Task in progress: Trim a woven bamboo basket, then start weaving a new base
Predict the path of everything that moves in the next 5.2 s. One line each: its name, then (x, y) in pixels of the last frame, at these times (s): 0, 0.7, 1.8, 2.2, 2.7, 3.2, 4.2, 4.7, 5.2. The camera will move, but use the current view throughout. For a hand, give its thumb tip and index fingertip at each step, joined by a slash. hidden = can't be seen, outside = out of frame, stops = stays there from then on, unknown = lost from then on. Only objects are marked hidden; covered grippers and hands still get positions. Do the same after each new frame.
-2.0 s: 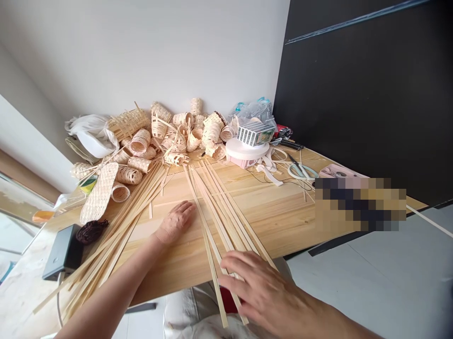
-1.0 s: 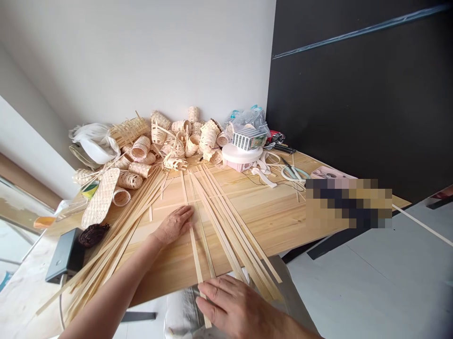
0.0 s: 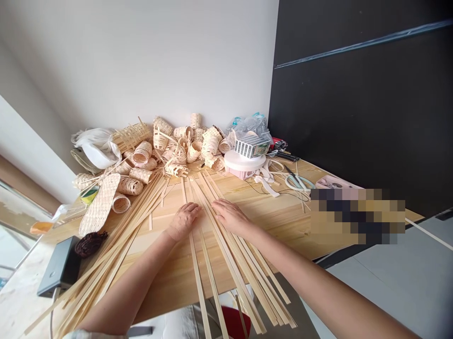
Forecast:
left hand: (199, 217)/(204, 211) (207, 225)/(213, 215) (204, 231)/(208, 217) (204, 228)/(208, 216) (210, 226)/(213, 213) (207, 228)/(211, 214) (215, 234)/(218, 220) stops

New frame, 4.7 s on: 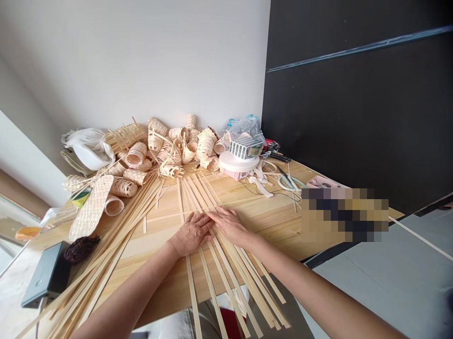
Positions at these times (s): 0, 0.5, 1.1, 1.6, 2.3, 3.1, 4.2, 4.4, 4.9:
left hand: (213, 237)/(217, 222) (211, 237)/(215, 222) (216, 235)/(219, 219) (216, 233)/(218, 217) (218, 226)/(220, 212) stops
right hand: (218, 222)/(205, 212) (217, 223)/(206, 213) (224, 222)/(211, 212) (229, 218)/(217, 208) (228, 216)/(216, 207) (228, 218)/(216, 208) (226, 218)/(217, 209) (226, 217)/(217, 209) (225, 221)/(216, 211)

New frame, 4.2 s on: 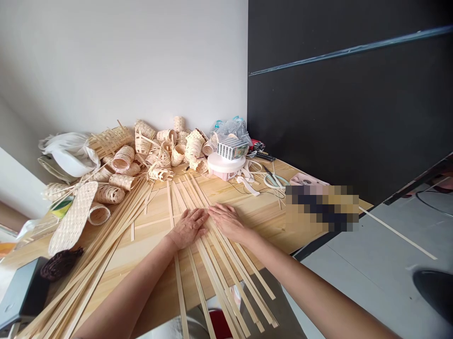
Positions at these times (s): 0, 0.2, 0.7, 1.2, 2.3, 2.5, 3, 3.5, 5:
left hand: (207, 230)/(209, 215) (207, 230)/(209, 214) (207, 231)/(207, 215) (202, 227)/(204, 214) (198, 233)/(200, 218) (198, 233)/(201, 218) (191, 233)/(193, 218) (190, 232)/(193, 219) (193, 232)/(197, 219)
right hand: (215, 219)/(206, 211) (215, 219)/(206, 211) (214, 223)/(205, 213) (213, 221)/(205, 213) (206, 228)/(196, 218) (206, 228)/(197, 219) (203, 232)/(195, 227) (200, 236)/(192, 226) (206, 222)/(200, 216)

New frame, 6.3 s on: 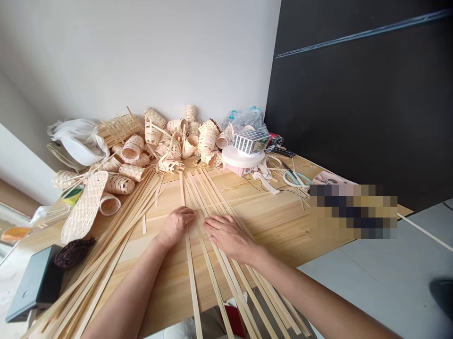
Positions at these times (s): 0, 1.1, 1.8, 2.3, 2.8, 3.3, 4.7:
left hand: (191, 217)/(198, 218) (188, 223)/(196, 211) (199, 232)/(201, 215) (178, 223)/(186, 220) (195, 221)/(200, 218) (199, 217)/(205, 213) (183, 216)/(187, 206)

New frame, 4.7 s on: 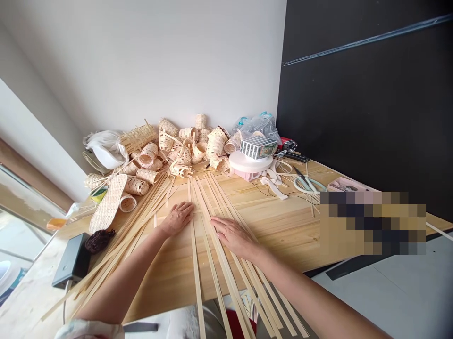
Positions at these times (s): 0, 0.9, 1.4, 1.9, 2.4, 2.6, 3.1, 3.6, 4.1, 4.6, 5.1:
left hand: (190, 216)/(195, 207) (194, 214)/(202, 211) (207, 217)/(212, 219) (202, 217)/(205, 219) (195, 220)/(198, 222) (194, 219)/(199, 218) (189, 216)/(193, 214) (194, 221)/(197, 218) (199, 221)/(203, 218) (201, 221)/(205, 216) (191, 223)/(200, 218)
right hand: (219, 232)/(208, 224) (218, 231)/(207, 223) (221, 230)/(211, 215) (220, 232)/(211, 215) (221, 232)/(209, 217) (221, 232)/(210, 217) (221, 233)/(209, 218) (220, 232)/(208, 220) (220, 232)/(207, 222) (219, 233)/(207, 225) (214, 232)/(205, 227)

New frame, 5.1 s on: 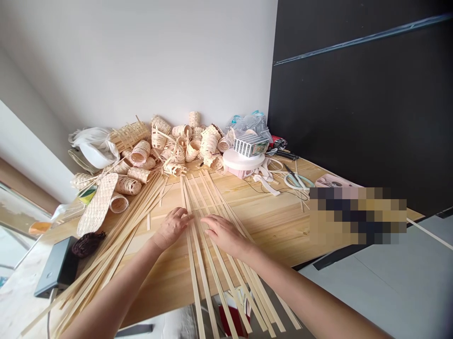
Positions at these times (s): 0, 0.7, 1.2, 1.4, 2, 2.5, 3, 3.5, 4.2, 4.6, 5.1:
bunch of long flat bamboo strips: (215, 241) (215, 240) (218, 239) (218, 239) (220, 239) (224, 236) (224, 233) stops
left hand: (185, 222)/(194, 217) (197, 216)/(201, 217) (201, 216)/(205, 216) (199, 214)/(204, 212) (207, 213)/(213, 206) (220, 219)/(221, 205) (219, 219)/(222, 206) unknown
right hand: (209, 230)/(199, 226) (205, 235)/(200, 227) (207, 236)/(202, 224) (209, 236)/(203, 223) (217, 232)/(208, 226) (237, 214)/(228, 206) (232, 216)/(224, 207) (232, 217)/(224, 206) (233, 216)/(224, 206) (233, 217)/(223, 208) (232, 210)/(222, 201)

